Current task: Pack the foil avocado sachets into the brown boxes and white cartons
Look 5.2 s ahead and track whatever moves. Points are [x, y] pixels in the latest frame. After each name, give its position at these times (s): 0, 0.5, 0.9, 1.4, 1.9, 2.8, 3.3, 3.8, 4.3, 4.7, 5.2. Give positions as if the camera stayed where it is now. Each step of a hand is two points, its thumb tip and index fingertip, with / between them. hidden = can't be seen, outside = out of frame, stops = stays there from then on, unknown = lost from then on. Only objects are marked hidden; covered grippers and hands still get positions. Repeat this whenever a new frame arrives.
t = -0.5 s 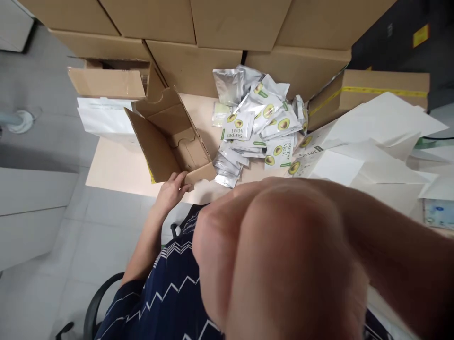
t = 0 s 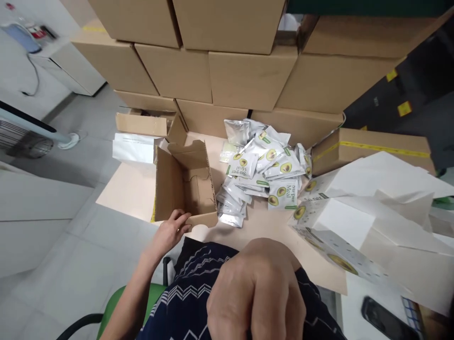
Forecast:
open brown cardboard box: [186, 181] [188, 189] [186, 187] [184, 188] [184, 188] [181, 188] [181, 187] [181, 188] [183, 196] [183, 187] [183, 189]
foil avocado sachet: [243, 164] [243, 164] [243, 164] [244, 144] [182, 217] [200, 221] [200, 221] [200, 221] [200, 221] hidden hidden
foil avocado sachet: hidden hidden hidden hidden [239, 161] [239, 161] [239, 161] [235, 164] [151, 190] [177, 218] [185, 222]
left hand: [188, 225]/[191, 216] [186, 230]/[188, 215] [191, 228]/[192, 216] [189, 229]/[199, 221] [192, 231]/[192, 223] [192, 227]/[193, 216] [192, 226]/[196, 219] stops
right hand: outside [246, 185]/[246, 184] [252, 173]/[244, 165] [256, 157]/[251, 149] [189, 227]/[189, 219] [193, 192]/[191, 193] [247, 152]/[261, 142] [246, 160]/[256, 155] [207, 172]/[204, 165] [189, 217]/[190, 215] [194, 220]/[199, 221]

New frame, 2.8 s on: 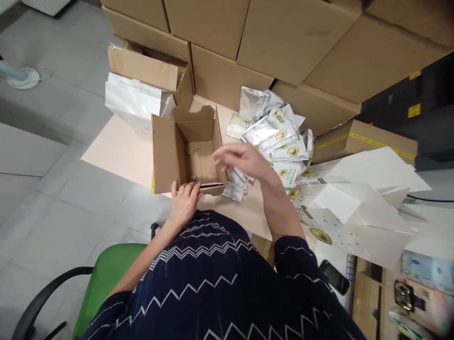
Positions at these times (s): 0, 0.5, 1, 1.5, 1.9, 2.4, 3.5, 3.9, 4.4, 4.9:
foil avocado sachet: [260, 132] [260, 132] [251, 136] [243, 116] [194, 179] [198, 186] [209, 185] [209, 185] [209, 185] hidden
foil avocado sachet: hidden hidden hidden hidden [274, 135] [274, 135] [271, 133] [277, 131] [194, 157] [194, 176]
right hand: [218, 154]/[211, 156] [260, 128]/[275, 120] [256, 136]/[267, 133] [247, 129]/[242, 122] [200, 183]/[199, 181] [203, 186]/[207, 188] [276, 134]/[292, 127] [283, 128]/[283, 126] [208, 154]/[201, 153] [200, 177]/[198, 175]

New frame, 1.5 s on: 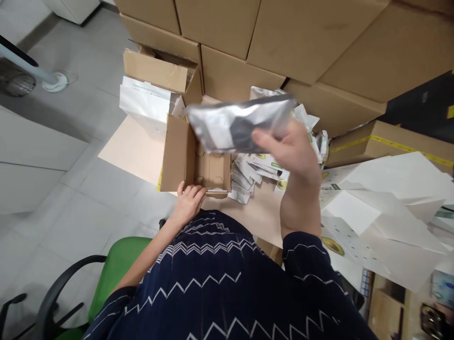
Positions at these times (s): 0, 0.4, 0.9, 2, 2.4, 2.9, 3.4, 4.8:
open brown cardboard box: [197, 162] [199, 153] stops
foil avocado sachet: [240, 125] [198, 181] [202, 187] [214, 187] [214, 187] [214, 187] hidden hidden
foil avocado sachet: hidden [282, 137] [282, 137] [281, 134] [287, 132] [199, 159] [199, 177] [214, 180]
right hand: [252, 133]/[247, 125] [205, 183]/[204, 182] [208, 187]/[212, 189] [287, 135]/[304, 128] [294, 129]/[294, 127] [212, 156]/[206, 155] [205, 178]/[204, 176] [293, 142]/[306, 137]

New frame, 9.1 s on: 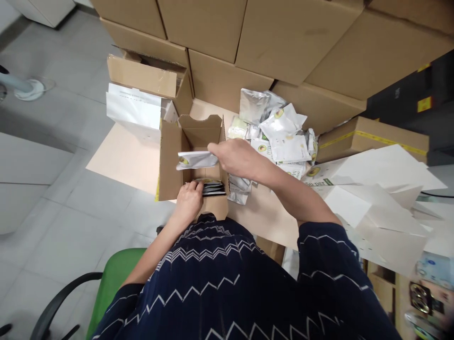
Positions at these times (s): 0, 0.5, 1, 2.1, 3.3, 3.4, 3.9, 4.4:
foil avocado sachet: [196, 160] [198, 174] [202, 174] [210, 175] hidden hidden hidden hidden
foil avocado sachet: [289, 149] [289, 149] [289, 149] [287, 146] [208, 170] [208, 171] [208, 166] [208, 166]
left hand: [197, 191]/[202, 182] [199, 189]/[202, 181] [197, 183]/[200, 171] [199, 184]/[201, 173] [201, 181]/[202, 173] stops
right hand: [219, 154]/[214, 153] [204, 176]/[203, 175] [208, 174]/[207, 175] [287, 139]/[288, 136] [206, 168]/[205, 167] [205, 169]/[203, 168] [268, 139]/[283, 131] [270, 153]/[283, 145]

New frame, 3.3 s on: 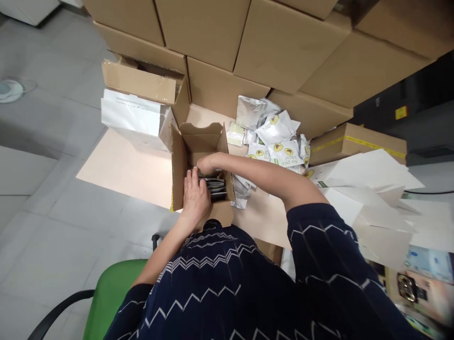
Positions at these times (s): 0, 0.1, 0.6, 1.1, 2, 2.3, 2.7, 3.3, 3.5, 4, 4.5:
foil avocado sachet: [286, 153] [286, 153] [286, 153] [285, 153] [199, 156] [200, 168] [211, 172] [210, 169] [210, 169] [210, 169] hidden
foil avocado sachet: [258, 153] [258, 153] [258, 153] [258, 153] [258, 153] [258, 153] [258, 153] [258, 153] [258, 153] [265, 157] [211, 130]
left hand: [203, 188]/[204, 180] [203, 187]/[204, 182] [204, 188]/[204, 184] [206, 187]/[205, 182] [206, 189]/[205, 187] [205, 189]/[205, 185] [206, 185]/[200, 171] stops
right hand: [208, 174]/[206, 174] [206, 176]/[204, 175] [266, 145]/[280, 137] [268, 158]/[279, 150] [208, 153]/[201, 152] [203, 166]/[199, 167] [206, 170]/[206, 172] [252, 137]/[251, 129] [255, 167]/[258, 153] [265, 163]/[261, 157] [232, 125]/[220, 127]

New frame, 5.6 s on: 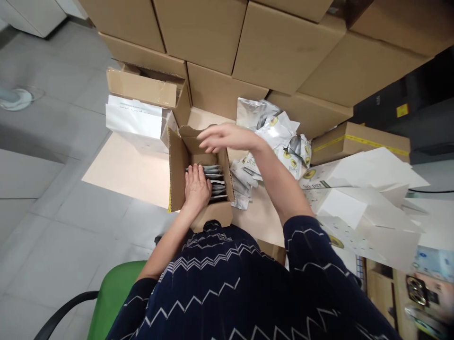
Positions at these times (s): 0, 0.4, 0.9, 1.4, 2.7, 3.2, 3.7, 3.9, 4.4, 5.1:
foil avocado sachet: hidden [258, 158] [261, 160] [221, 123] [208, 161] [208, 161] [208, 161] [208, 161] hidden hidden
foil avocado sachet: hidden hidden hidden [264, 164] [264, 164] [264, 164] [272, 159] [278, 120] [197, 157] [210, 161]
right hand: [211, 145]/[204, 142] [256, 172]/[256, 158] [258, 169]/[254, 163] [250, 118]/[239, 123] [205, 149]/[198, 149] [260, 178]/[259, 171] [279, 159]/[274, 155] [305, 116]/[288, 122] [195, 156]/[197, 157] [202, 164]/[202, 163]

